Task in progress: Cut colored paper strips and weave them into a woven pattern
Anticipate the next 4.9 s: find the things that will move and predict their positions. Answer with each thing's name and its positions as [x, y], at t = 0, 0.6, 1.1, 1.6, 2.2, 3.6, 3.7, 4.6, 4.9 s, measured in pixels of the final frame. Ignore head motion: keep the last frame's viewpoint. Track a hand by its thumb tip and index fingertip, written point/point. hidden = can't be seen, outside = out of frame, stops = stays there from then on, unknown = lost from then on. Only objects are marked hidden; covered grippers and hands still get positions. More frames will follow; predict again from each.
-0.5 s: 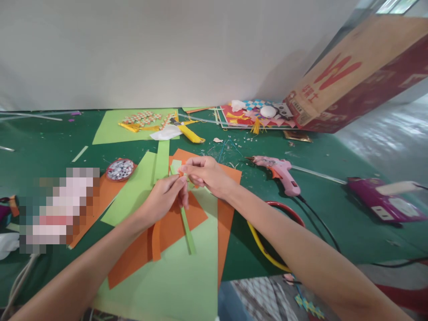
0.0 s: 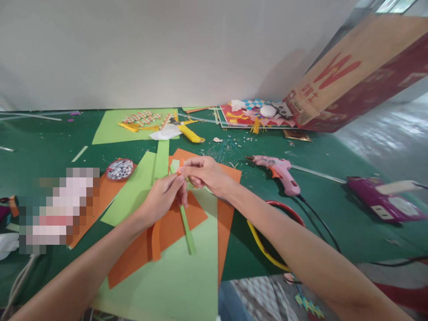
narrow orange paper strip: [157, 228] [160, 225] [161, 225] [163, 223] [184, 162] [187, 157] [188, 156] [186, 154] [189, 152]

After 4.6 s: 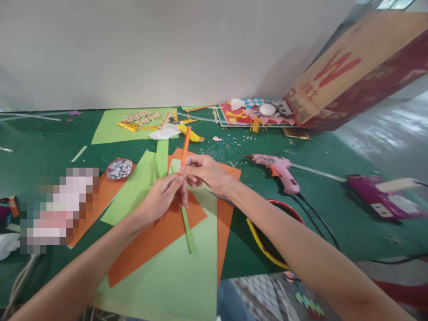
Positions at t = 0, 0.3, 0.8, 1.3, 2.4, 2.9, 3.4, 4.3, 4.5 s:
narrow orange paper strip: [185, 153] [188, 151] [190, 152] [190, 150] [192, 147] [193, 145] [193, 143] [189, 140] [187, 140]

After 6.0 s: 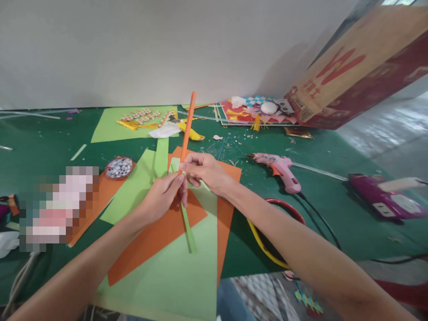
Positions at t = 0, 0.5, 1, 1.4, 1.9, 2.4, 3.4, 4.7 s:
narrow orange paper strip: [188, 132] [190, 130] [192, 127] [191, 126] [185, 130] [188, 125] [165, 143] [166, 144]
left hand: [184, 174]/[183, 192] [183, 173]/[183, 190] [182, 174]/[182, 191] [183, 174]/[184, 188] [183, 174]/[184, 191] [184, 176]/[185, 192] [177, 166]/[169, 176] [179, 166]/[173, 178]
right hand: [175, 166]/[188, 169] [175, 166]/[188, 170] [177, 165]/[189, 170] [177, 165]/[189, 171] [175, 167]/[186, 172] [175, 168]/[188, 172] [170, 190]/[182, 189] [179, 175]/[185, 176]

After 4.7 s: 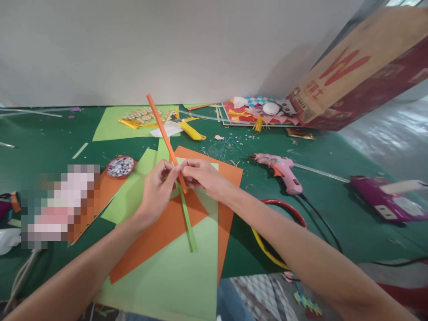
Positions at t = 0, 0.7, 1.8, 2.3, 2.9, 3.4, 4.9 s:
narrow orange paper strip: [168, 143] [153, 141] [187, 150] [192, 153] [188, 161] [188, 164] [165, 201]
left hand: [181, 165]/[174, 177] [169, 156]/[162, 168] [179, 173]/[175, 180] [182, 178]/[177, 185] [183, 178]/[178, 188] [183, 180]/[177, 191] [182, 181]/[178, 195]
right hand: [181, 174]/[186, 175] [180, 182]/[185, 182] [182, 174]/[186, 175] [185, 178]/[186, 178] [184, 178]/[187, 178] [187, 173]/[192, 174] [193, 168]/[195, 169]

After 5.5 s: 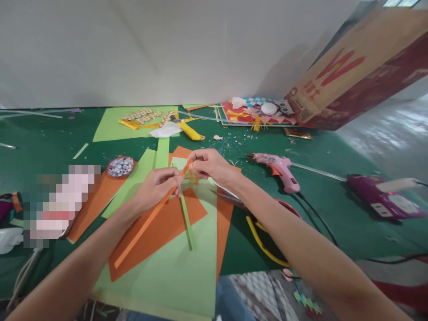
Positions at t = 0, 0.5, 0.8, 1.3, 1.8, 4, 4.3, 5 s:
narrow orange paper strip: [154, 215] [149, 212] [162, 216] [185, 212] stops
left hand: [183, 179]/[176, 191] [184, 179]/[179, 188] [180, 167]/[175, 178] [181, 168]/[172, 153] [183, 182]/[187, 184] [164, 165]/[164, 155] [161, 167]/[165, 152] [158, 158]/[157, 146]
right hand: [192, 167]/[191, 168] [188, 172]/[190, 172] [194, 157]/[196, 158] [190, 161]/[189, 164] [190, 166]/[187, 168] unknown

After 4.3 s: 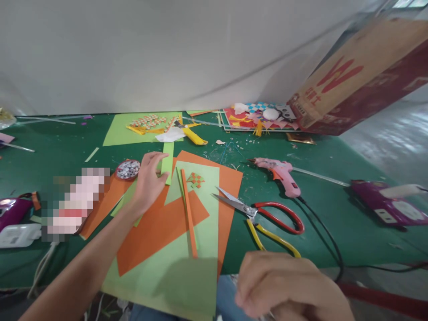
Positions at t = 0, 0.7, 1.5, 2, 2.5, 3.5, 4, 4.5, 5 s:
rectangular orange paper piece: [163, 229] [163, 229] [156, 228] [135, 199] [188, 145] [182, 173] [183, 174] [184, 162] [187, 170]
wide light green paper strip: [167, 163] [163, 159] [158, 160] hidden hidden [174, 152] stops
left hand: [166, 171]/[170, 156] [163, 162]/[163, 151] [157, 159]/[160, 147] unknown

